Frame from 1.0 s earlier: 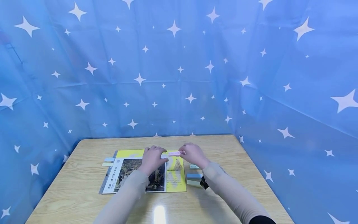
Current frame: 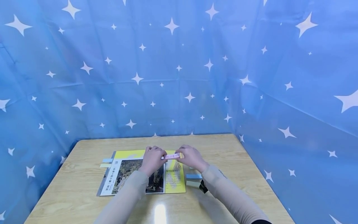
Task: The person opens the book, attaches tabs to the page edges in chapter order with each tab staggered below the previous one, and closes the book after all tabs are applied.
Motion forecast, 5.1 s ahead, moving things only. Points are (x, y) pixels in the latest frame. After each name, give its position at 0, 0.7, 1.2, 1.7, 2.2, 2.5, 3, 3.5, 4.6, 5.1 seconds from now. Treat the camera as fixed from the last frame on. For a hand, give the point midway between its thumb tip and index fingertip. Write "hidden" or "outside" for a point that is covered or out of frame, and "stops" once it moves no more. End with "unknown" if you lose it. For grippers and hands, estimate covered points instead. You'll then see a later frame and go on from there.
pink sticky note pad: (172, 157) (171, 157) (169, 157) (167, 155) (164, 155) (166, 154) (177, 162) (191, 182) (199, 195) (199, 195)
pink tab with handwriting: (172, 156) (171, 156) (170, 155) (169, 154) (174, 150) (178, 148) (184, 144) (187, 145) (187, 153) (185, 162)
left hand: (171, 159) (171, 158) (171, 158) (170, 156) (165, 157) (166, 157) (177, 163) (194, 182) (198, 196) (190, 182)
right hand: (180, 156) (180, 153) (179, 153) (178, 153) (185, 148) (188, 145) (194, 144) (196, 144) (195, 152) (194, 161)

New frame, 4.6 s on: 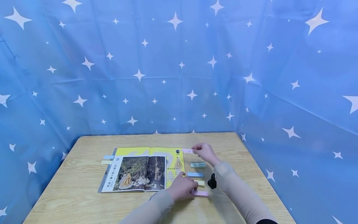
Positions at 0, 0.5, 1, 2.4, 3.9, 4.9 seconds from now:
pink tab with handwriting: (189, 151) (187, 160) (187, 167) stops
left hand: (199, 195) (192, 180) (183, 171) (186, 175) (183, 174) (186, 174)
right hand: (197, 150) (196, 159) (196, 166) (194, 167) (190, 182) (183, 197)

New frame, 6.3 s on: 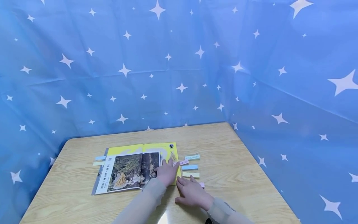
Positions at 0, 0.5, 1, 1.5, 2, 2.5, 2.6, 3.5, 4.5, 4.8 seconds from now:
pink tab with handwriting: (182, 163) (100, 171) stops
left hand: (183, 167) (179, 170) (173, 174) (167, 179) (168, 179) (165, 167) (163, 166) (160, 175) (162, 172) (159, 168)
right hand: (180, 192) (180, 192) (181, 190) (187, 185) (188, 183) (185, 189) stops

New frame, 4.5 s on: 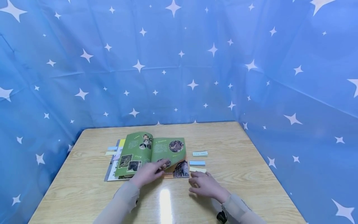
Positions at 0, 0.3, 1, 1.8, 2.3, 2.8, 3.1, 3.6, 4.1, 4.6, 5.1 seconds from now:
left hand: (170, 166) (167, 162) (161, 153) (173, 165) (176, 165) (166, 153) (157, 155) (156, 166) stops
right hand: (193, 186) (192, 186) (191, 187) (191, 184) (193, 185) (184, 181) (174, 181) (171, 182) (171, 182) (172, 181) (167, 180)

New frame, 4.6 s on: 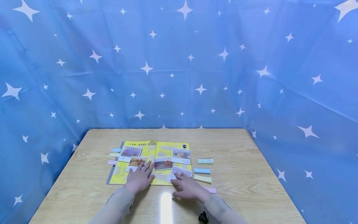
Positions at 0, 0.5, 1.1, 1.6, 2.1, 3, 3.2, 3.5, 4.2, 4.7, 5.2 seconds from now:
right hand: (175, 188) (170, 187) (168, 189) (168, 189) (158, 181) (154, 176) (155, 175) (155, 175) (154, 167) (156, 161) (156, 160)

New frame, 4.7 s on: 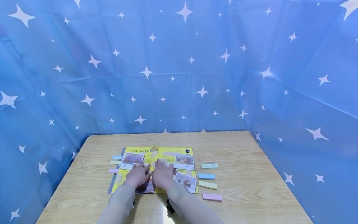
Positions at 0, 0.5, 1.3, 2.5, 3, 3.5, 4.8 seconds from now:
right hand: (158, 167) (159, 166) (159, 164) (159, 159) (160, 156) (158, 161) (155, 179)

